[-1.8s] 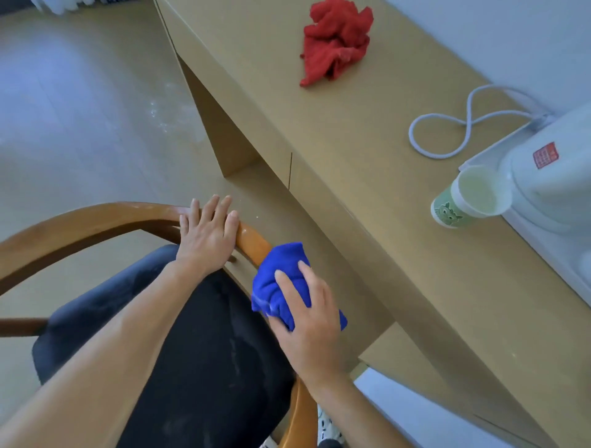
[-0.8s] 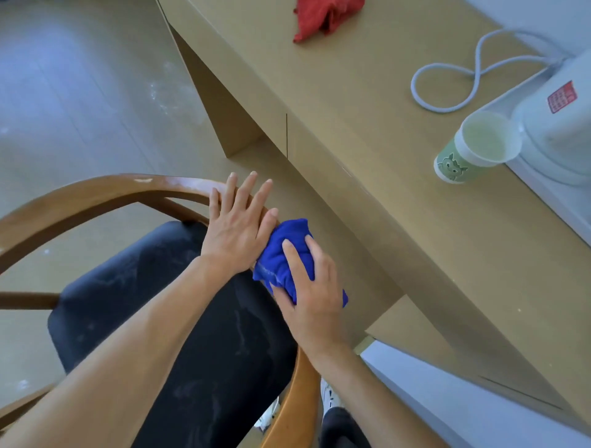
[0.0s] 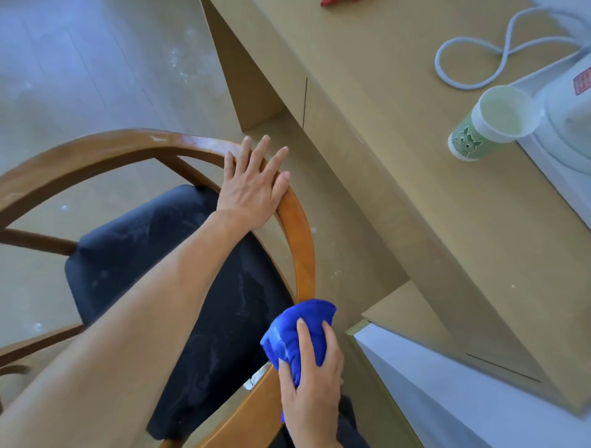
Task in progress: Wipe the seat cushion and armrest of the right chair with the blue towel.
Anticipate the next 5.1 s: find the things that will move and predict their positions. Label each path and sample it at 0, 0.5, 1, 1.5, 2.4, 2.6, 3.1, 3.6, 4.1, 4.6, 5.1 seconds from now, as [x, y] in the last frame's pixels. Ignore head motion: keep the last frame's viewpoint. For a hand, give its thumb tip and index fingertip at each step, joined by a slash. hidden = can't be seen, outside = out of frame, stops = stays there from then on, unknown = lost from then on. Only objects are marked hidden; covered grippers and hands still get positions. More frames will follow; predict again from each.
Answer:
blue towel: [298, 338] [295, 352] [272, 400] [255, 431] outside outside outside hidden hidden hidden hidden
left hand: [285, 173]/[283, 145] [315, 227]/[306, 185] [315, 297]/[321, 260] [300, 363]/[311, 305] [286, 401]/[305, 333] [282, 402]/[300, 336] outside/[216, 388] unknown
right hand: [274, 364]/[297, 320] [275, 375]/[292, 340] [239, 421]/[258, 388] outside/[244, 424] outside outside outside unknown

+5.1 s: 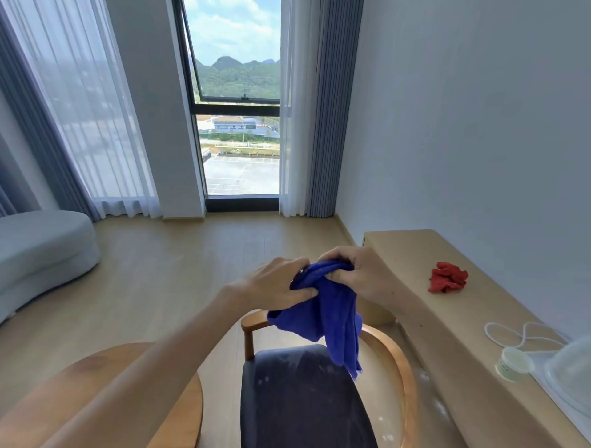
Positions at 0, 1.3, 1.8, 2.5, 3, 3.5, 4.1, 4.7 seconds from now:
blue towel: [323, 309] [330, 292] [320, 322] [333, 364] [317, 354] [304, 382] [315, 410] [291, 443]
left hand: [317, 287]/[311, 278] [325, 293]/[328, 274] [328, 308]/[338, 292] [325, 357]/[332, 350] [302, 366]/[308, 356] [272, 389]/[266, 378] [269, 389]/[259, 380] [266, 393]/[259, 383]
right hand: [329, 267]/[316, 262] [357, 271]/[352, 252] [331, 319]/[329, 284] [335, 371]/[326, 351] [324, 371]/[316, 354] [308, 399]/[298, 379] [321, 410]/[307, 408] [285, 442]/[280, 445]

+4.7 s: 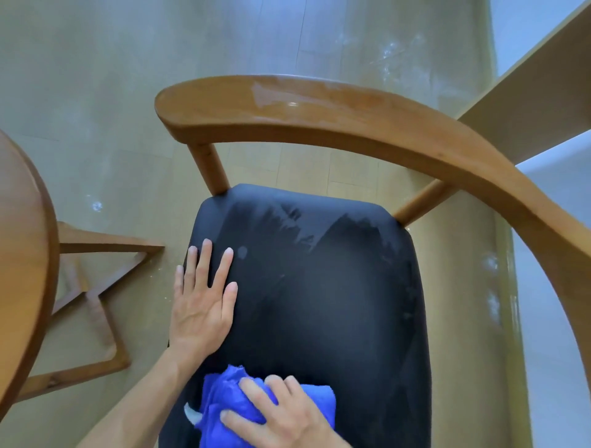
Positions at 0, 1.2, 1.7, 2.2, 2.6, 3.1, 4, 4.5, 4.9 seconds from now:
blue towel: [259, 409] [245, 245] [364, 239] [315, 218] [255, 287] [232, 294] [244, 224] [231, 313] [224, 267]
left hand: [230, 284]/[223, 252] [224, 292]/[214, 261] [242, 340]/[239, 304] [238, 337]/[236, 301] [229, 339]/[231, 304] [201, 317]/[181, 290] [264, 241]/[236, 205] [243, 334]/[236, 299] [236, 274]/[227, 243]
right hand: [245, 403]/[233, 407] [234, 261]/[230, 230] [358, 229]/[375, 211] [321, 217]/[308, 193] [250, 303]/[241, 272] [232, 283]/[237, 243] [337, 264]/[344, 233] stops

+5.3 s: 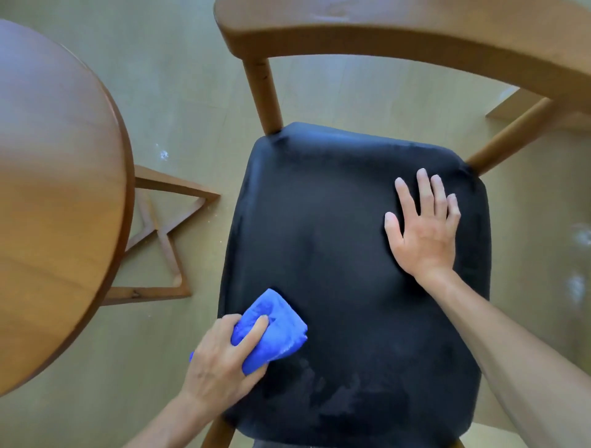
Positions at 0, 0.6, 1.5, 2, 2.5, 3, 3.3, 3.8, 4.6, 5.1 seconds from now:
blue towel: [259, 336] [304, 310] [319, 289] [282, 151] [307, 296] [323, 439] [359, 284] [369, 445] [404, 389] [478, 216]
left hand: [264, 351]/[265, 315] [311, 330]/[321, 293] [336, 321]/[342, 279] [292, 160]/[282, 127] [306, 295]/[329, 290] outside [357, 295]/[377, 279] outside [402, 363]/[401, 307] [324, 253]/[315, 217]
right hand: [394, 212]/[405, 181] [396, 217]/[408, 185] [395, 213]/[406, 181] [396, 213]/[408, 180] [394, 209]/[404, 177] [394, 214]/[404, 182] [419, 247]/[420, 216] [426, 269]/[441, 230] [440, 357]/[424, 311] [470, 238]/[489, 190]

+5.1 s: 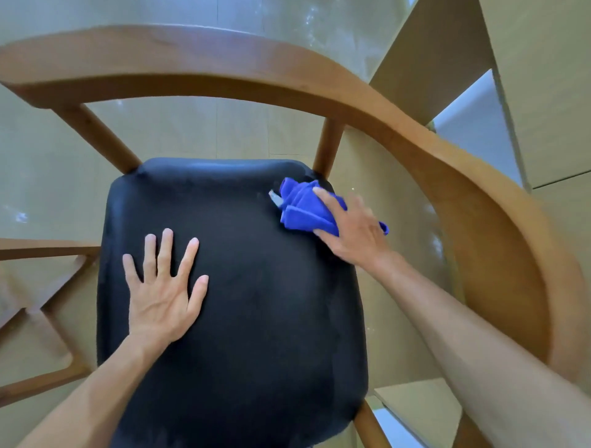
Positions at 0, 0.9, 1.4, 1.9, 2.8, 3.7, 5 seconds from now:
blue towel: [319, 210] [347, 251] [302, 408] [313, 427] [146, 419] [334, 242] [246, 186]
left hand: [203, 276]/[190, 244] [203, 274]/[192, 239] [201, 279]/[191, 243] [207, 283]/[203, 247] [175, 325]/[169, 269] [181, 288]/[173, 256] [195, 289]/[180, 255]
right hand: [318, 228]/[320, 188] [345, 257]/[351, 230] [317, 418]/[293, 382] [321, 434]/[294, 406] [156, 427]/[131, 416] [325, 234]/[349, 220] [244, 191]/[240, 163]

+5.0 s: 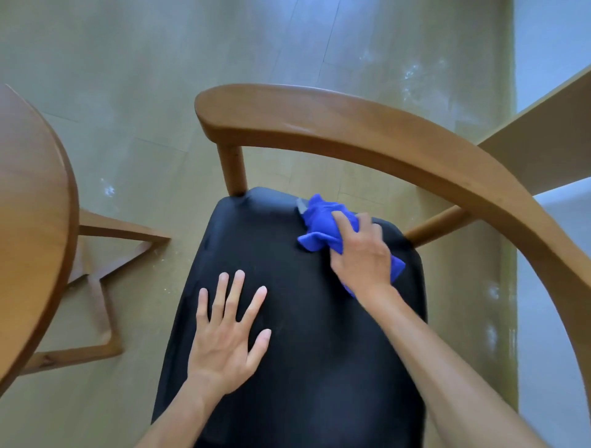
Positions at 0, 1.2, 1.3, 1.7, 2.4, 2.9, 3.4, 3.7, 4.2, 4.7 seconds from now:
blue towel: [340, 238] [255, 355] [238, 277] [230, 278] [254, 283] [268, 281] outside [194, 261] outside outside
left hand: [263, 329]/[256, 288] [254, 369]/[283, 331] [245, 288]/[251, 240] [241, 298]/[235, 260] [257, 298]/[257, 262] [272, 284]/[279, 249] outside [190, 279]/[184, 245] outside outside/[259, 428]
right hand: [337, 244]/[340, 214] [339, 333]/[343, 301] [339, 331]/[343, 297] [341, 328]/[346, 296] [341, 323]/[345, 292] [345, 328]/[343, 298] [367, 338]/[354, 303] [361, 336]/[351, 297] [353, 337]/[343, 300] outside/[292, 401]

